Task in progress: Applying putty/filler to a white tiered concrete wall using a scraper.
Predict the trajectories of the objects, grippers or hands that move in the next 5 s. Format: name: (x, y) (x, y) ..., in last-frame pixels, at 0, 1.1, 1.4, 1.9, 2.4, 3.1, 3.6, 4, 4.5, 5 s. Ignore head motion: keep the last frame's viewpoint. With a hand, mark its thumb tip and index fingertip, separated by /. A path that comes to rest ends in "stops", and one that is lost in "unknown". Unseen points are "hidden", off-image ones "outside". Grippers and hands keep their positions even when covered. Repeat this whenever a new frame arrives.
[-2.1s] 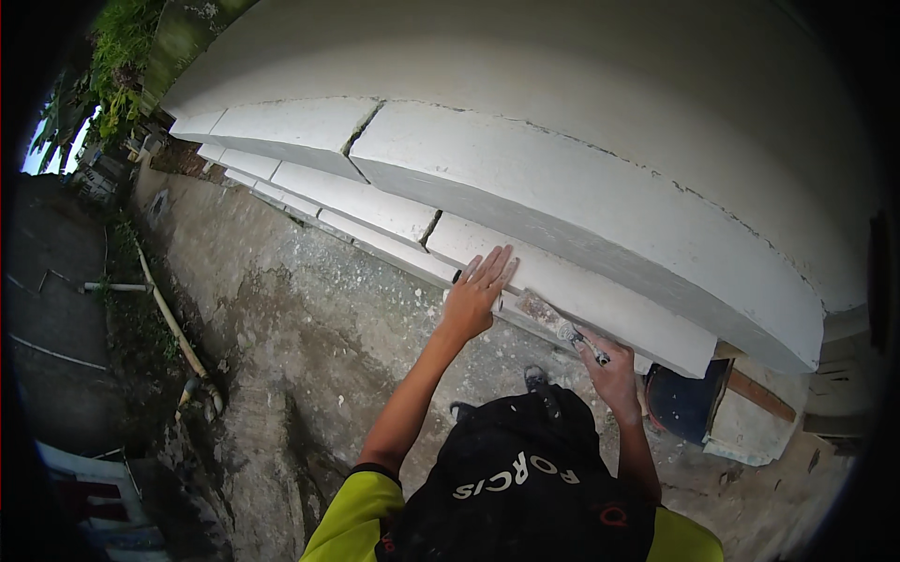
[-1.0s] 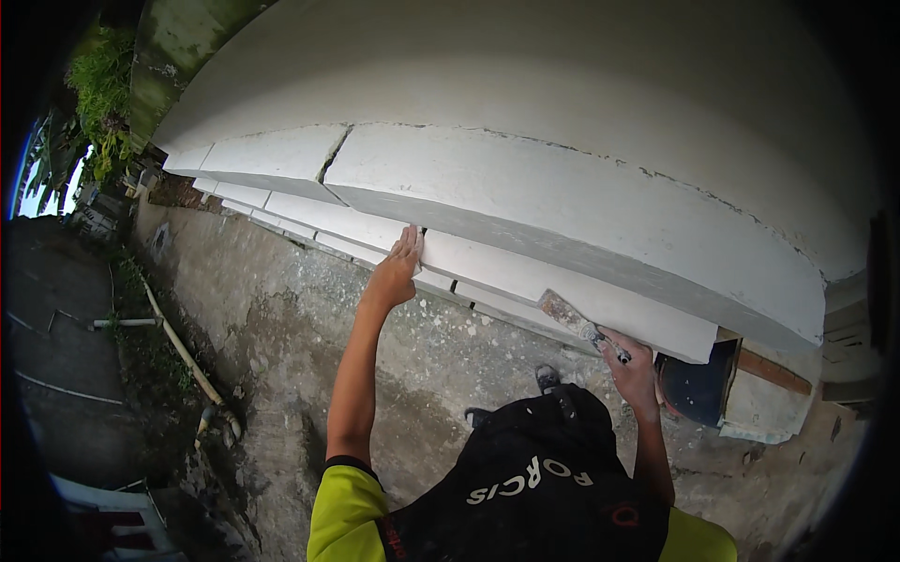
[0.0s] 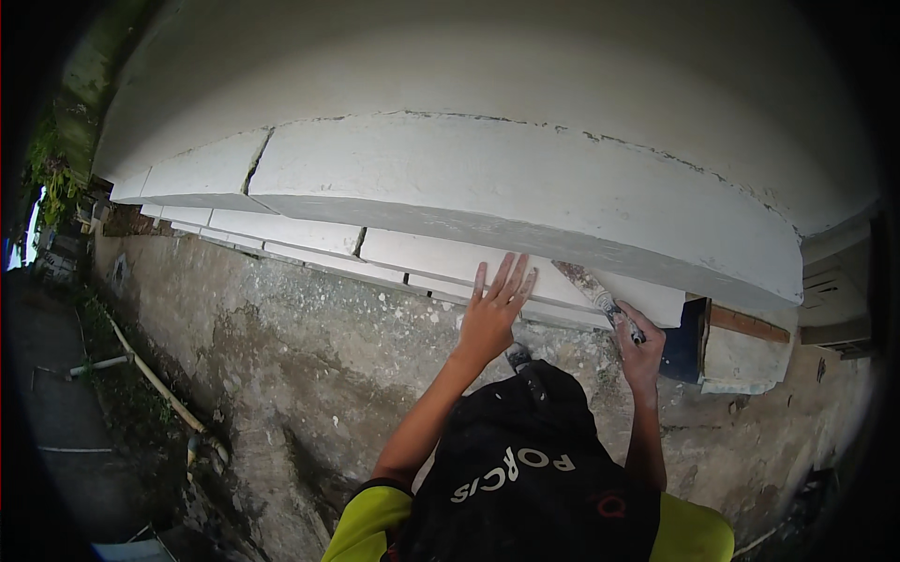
metal putty scraper with dark handle: (602, 298) (597, 297) (613, 295) (513, 271) (460, 246) (443, 249) (446, 248) (446, 251) (434, 240) (415, 236)
white-handled scraper: hidden hidden hidden (400, 332) (425, 392) (452, 359) (476, 304) (490, 287) stops
left hand: (489, 310)/(517, 267) (442, 291)/(457, 246) (439, 290)/(449, 244) (406, 353)/(386, 316) (434, 403)/(413, 371) (461, 362)/(443, 328) (490, 294)/(457, 285) (501, 274)/(482, 269) stops
right hand: (617, 319)/(619, 303) (610, 322)/(615, 304) (627, 320)/(630, 304) (534, 288)/(534, 266) (474, 258)/(471, 242) (455, 260)/(453, 244) (454, 258)/(451, 242) (454, 261)/(454, 246) (443, 253)/(442, 237) (424, 249)/(424, 233)

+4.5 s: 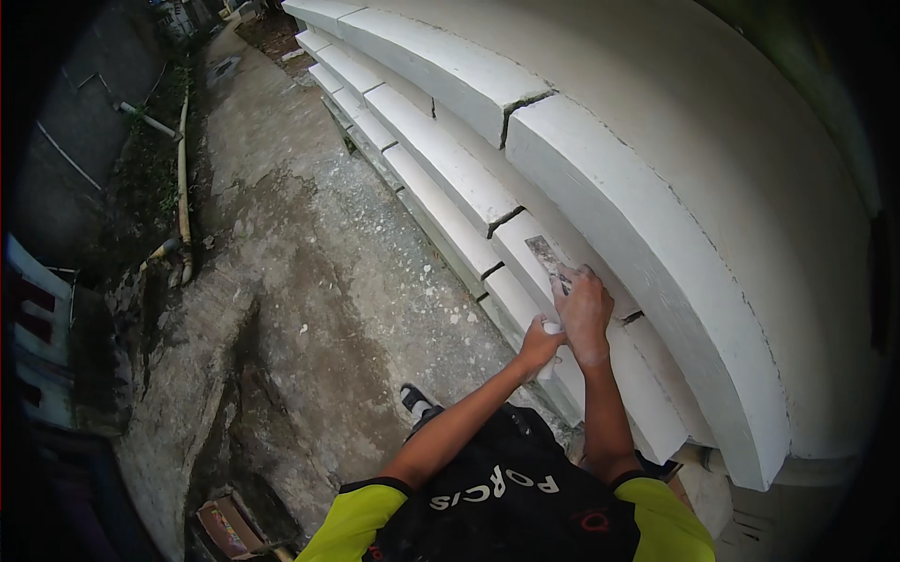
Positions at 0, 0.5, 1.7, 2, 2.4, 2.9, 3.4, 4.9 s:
metal putty scraper with dark handle: (555, 268) (543, 253) (573, 279) (566, 276) (511, 244) (592, 307) (588, 313) (585, 321)
white-handled scraper: (550, 334) (551, 333) (552, 332) (551, 332) (525, 370) (472, 270) (447, 243) (465, 284)
left hand: (569, 331)/(553, 317) (570, 332)/(553, 317) (573, 331)/(557, 319) (571, 330)/(556, 318) (558, 346)/(553, 322) (512, 272)/(541, 251) (491, 244)/(514, 221) (505, 284)/(549, 264)
right hand: (555, 283)/(562, 271) (542, 268)/(549, 256) (575, 293)/(582, 279) (567, 288)/(576, 276) (517, 261)/(523, 248) (588, 330)/(603, 312) (581, 334)/(598, 330) (582, 343)/(601, 332)

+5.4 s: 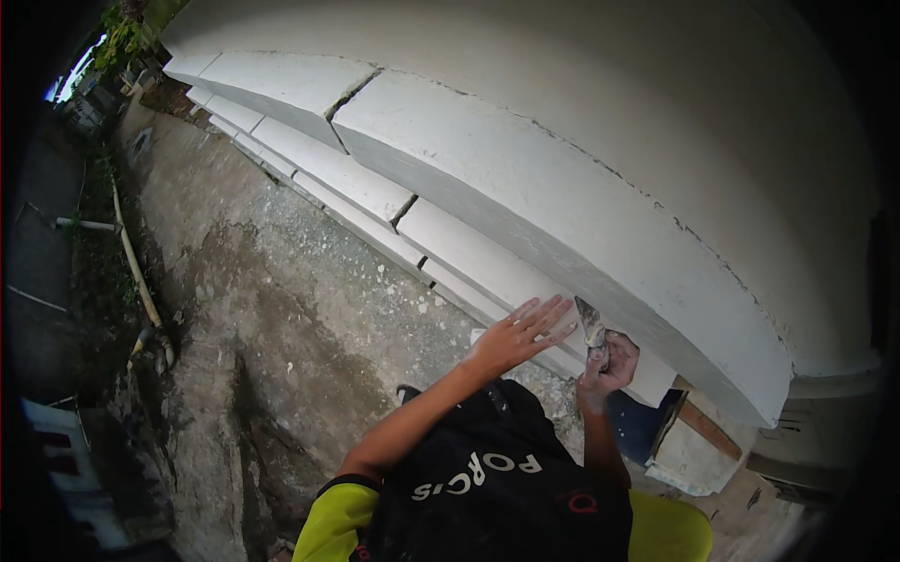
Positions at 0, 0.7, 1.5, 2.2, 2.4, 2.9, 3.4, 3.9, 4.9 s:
metal putty scraper with dark handle: (595, 333) (626, 357) (642, 393) (670, 427) (671, 414) (660, 419) (580, 354) (564, 327) (566, 326)
white-handled scraper: (477, 337) (489, 349) (502, 361) (603, 440) (577, 416) (478, 336) hidden hidden hidden
left hand: (526, 334)/(561, 312) (555, 386)/(595, 377) (556, 349)/(588, 322) (589, 428)/(641, 419) (560, 417)/(615, 404) (484, 341)/(514, 305) (437, 278)/(451, 235) (427, 272)/(449, 226) (425, 272)/(449, 232)
right hand: (593, 351)/(612, 334) (626, 371)/(640, 361) (639, 409)/(651, 402) (644, 422)/(642, 429) (650, 408)/(650, 407) (650, 400)/(680, 399) (564, 374)/(576, 363) (551, 365)/(575, 330) (550, 356)/(574, 331)

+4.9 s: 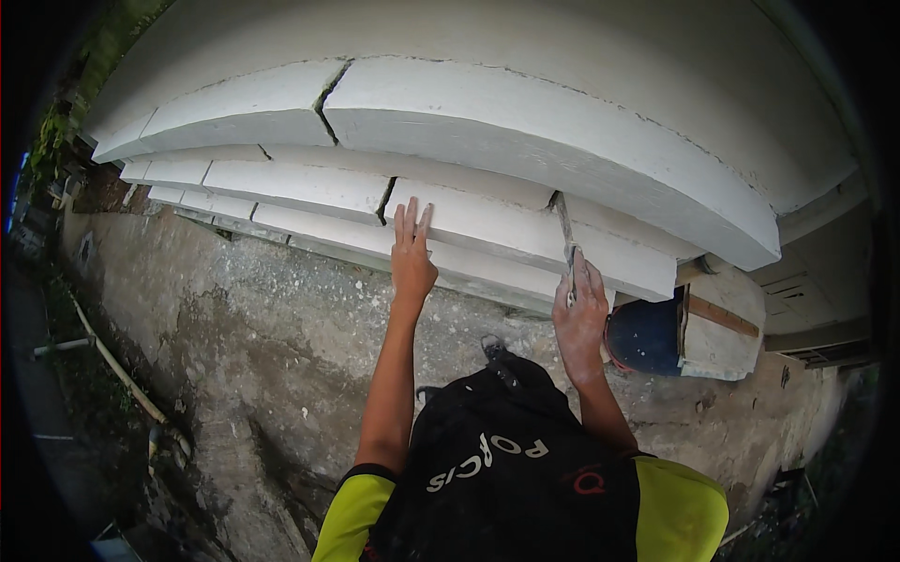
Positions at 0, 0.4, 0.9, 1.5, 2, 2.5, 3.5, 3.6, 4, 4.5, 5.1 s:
metal putty scraper with dark handle: (570, 249) (563, 254) (558, 245) (553, 229) (550, 215) (551, 216) (555, 251) (552, 252) (567, 243) (602, 265) (603, 224)
right hand: (566, 280)/(578, 250) (561, 281)/(572, 254) (557, 267)/(569, 241) (547, 241)/(557, 217) (540, 231)/(555, 210) (540, 228)/(554, 205) (546, 282)/(561, 256) (546, 281)/(561, 255) (559, 270)/(573, 246) (620, 242)/(624, 244) (659, 238)/(656, 228)

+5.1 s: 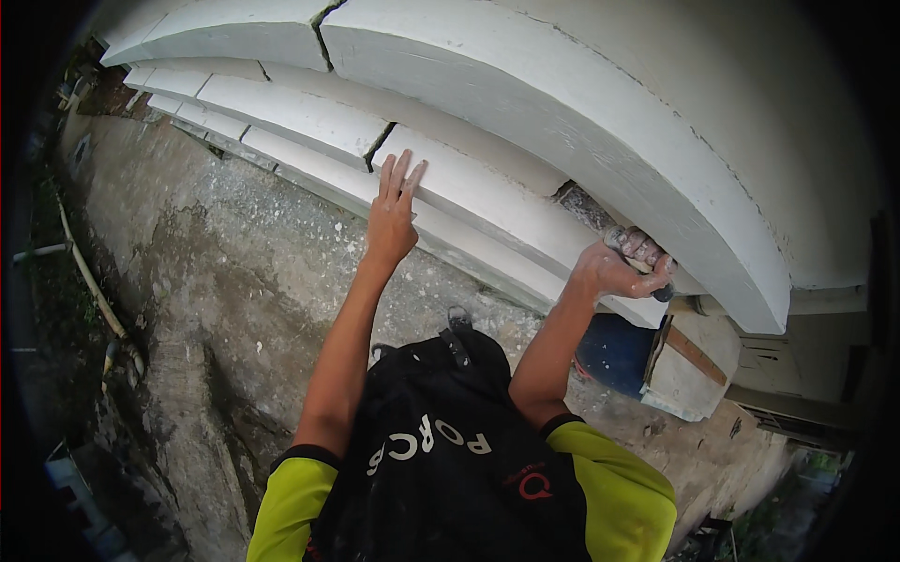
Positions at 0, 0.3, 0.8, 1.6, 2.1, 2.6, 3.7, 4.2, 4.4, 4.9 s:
metal putty scraper with dark handle: (610, 232) (614, 232) (610, 225) (602, 221) (600, 219) (593, 219) (598, 222) (603, 222) (607, 222) (612, 225)
right hand: (666, 265)/(666, 253) (665, 272)/(663, 262) (656, 262)/(651, 259) (642, 245)/(645, 240) (644, 236)/(633, 232) (628, 235)/(619, 239) (629, 238)/(623, 227) (653, 249)/(638, 239) (653, 252)/(639, 246) (658, 259)/(655, 255)

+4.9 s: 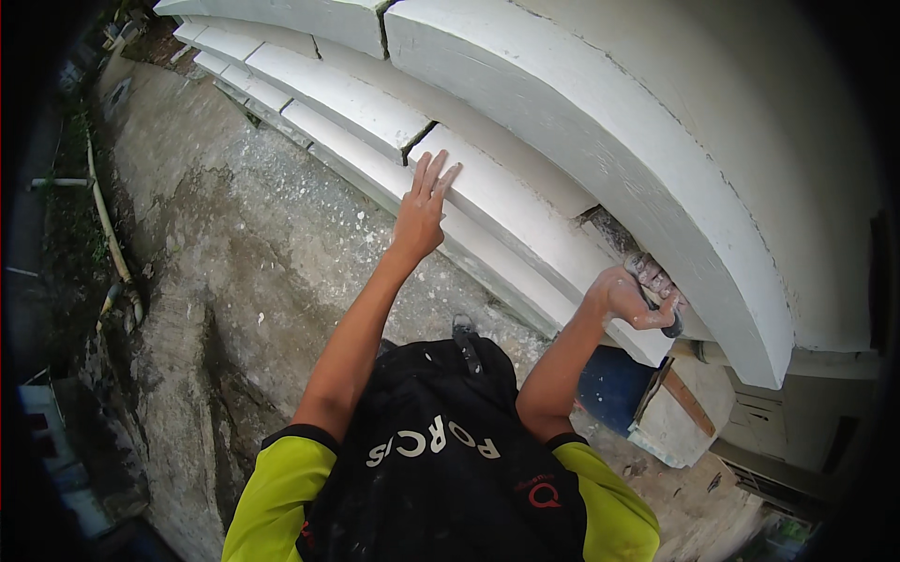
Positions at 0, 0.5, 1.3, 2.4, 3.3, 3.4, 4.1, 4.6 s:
metal putty scraper with dark handle: (631, 259) (628, 258) (629, 253) (604, 261) (610, 313) (613, 329) (549, 288) (467, 265)
white-handled scraper: hidden hidden hidden hidden (412, 253) (441, 264) (479, 335) (461, 302)
right hand: (670, 299)/(668, 295) (668, 294)/(665, 289) (670, 295)/(661, 288) (593, 285)/(599, 277) (610, 334)/(613, 328) (620, 346)/(618, 341) (535, 281)/(551, 274) (524, 278)/(549, 243)

